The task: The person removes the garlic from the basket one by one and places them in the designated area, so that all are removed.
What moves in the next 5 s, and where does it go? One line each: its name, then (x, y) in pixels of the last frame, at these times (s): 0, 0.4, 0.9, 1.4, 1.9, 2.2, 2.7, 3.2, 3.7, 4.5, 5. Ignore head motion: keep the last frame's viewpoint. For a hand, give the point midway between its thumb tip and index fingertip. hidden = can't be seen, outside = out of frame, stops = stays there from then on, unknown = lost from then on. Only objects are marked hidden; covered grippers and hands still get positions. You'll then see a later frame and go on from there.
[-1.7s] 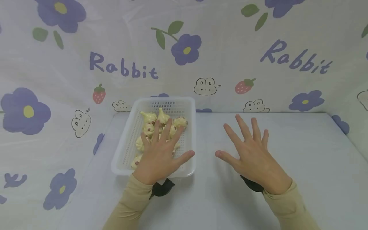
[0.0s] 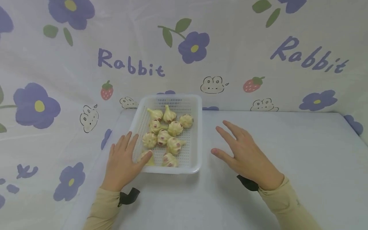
right hand: (216, 138) (212, 140) (208, 141) (201, 141) (194, 137) (189, 136) (183, 135) (175, 133) (173, 133) (172, 141) (176, 145)

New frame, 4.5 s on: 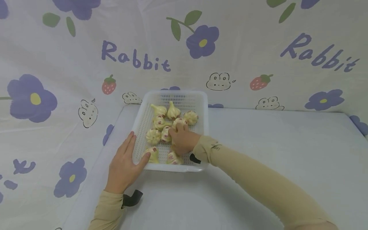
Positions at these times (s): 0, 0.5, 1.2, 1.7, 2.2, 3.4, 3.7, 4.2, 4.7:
garlic bulb: (176, 144) (176, 144) (176, 143) (176, 137) (178, 131) (210, 114) (215, 110) (220, 111) (217, 117)
right hand: (177, 139) (180, 143) (178, 142) (174, 137) (179, 131) (207, 115) (213, 111) (216, 111) (213, 117)

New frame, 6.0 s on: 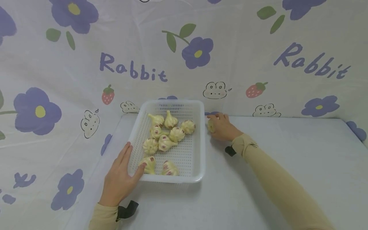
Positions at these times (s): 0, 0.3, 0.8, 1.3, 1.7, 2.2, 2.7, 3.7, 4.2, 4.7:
right hand: (211, 124) (213, 123) (215, 119) (207, 119) (190, 130) (173, 140) (165, 149) (167, 165) (168, 163) (170, 162)

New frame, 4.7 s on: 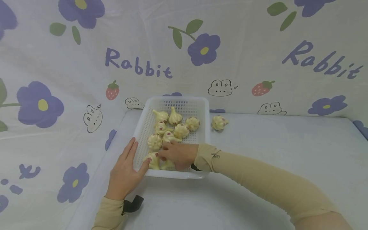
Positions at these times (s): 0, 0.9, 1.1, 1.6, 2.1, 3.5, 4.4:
garlic bulb: (169, 164) (168, 150) (171, 147) (188, 134) (212, 126) (243, 116) (240, 123)
right hand: (174, 159) (174, 147) (176, 144) (193, 133) (213, 127) (237, 118) (234, 123)

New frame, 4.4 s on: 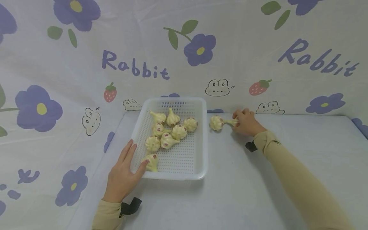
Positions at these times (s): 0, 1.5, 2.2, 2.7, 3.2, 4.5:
right hand: (233, 123) (235, 117) (222, 118) (211, 122) (199, 130) (170, 143)

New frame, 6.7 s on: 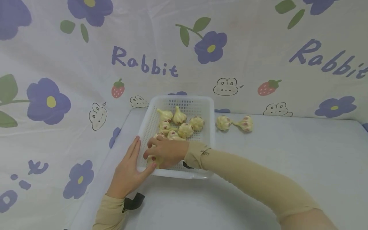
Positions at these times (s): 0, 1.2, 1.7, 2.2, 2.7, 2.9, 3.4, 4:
garlic bulb: (154, 160) (157, 162) (157, 157) (158, 151) (168, 144) (172, 142) (192, 133) (216, 127)
right hand: (158, 159) (159, 160) (161, 156) (162, 151) (172, 144) (177, 142) (195, 134) (213, 129)

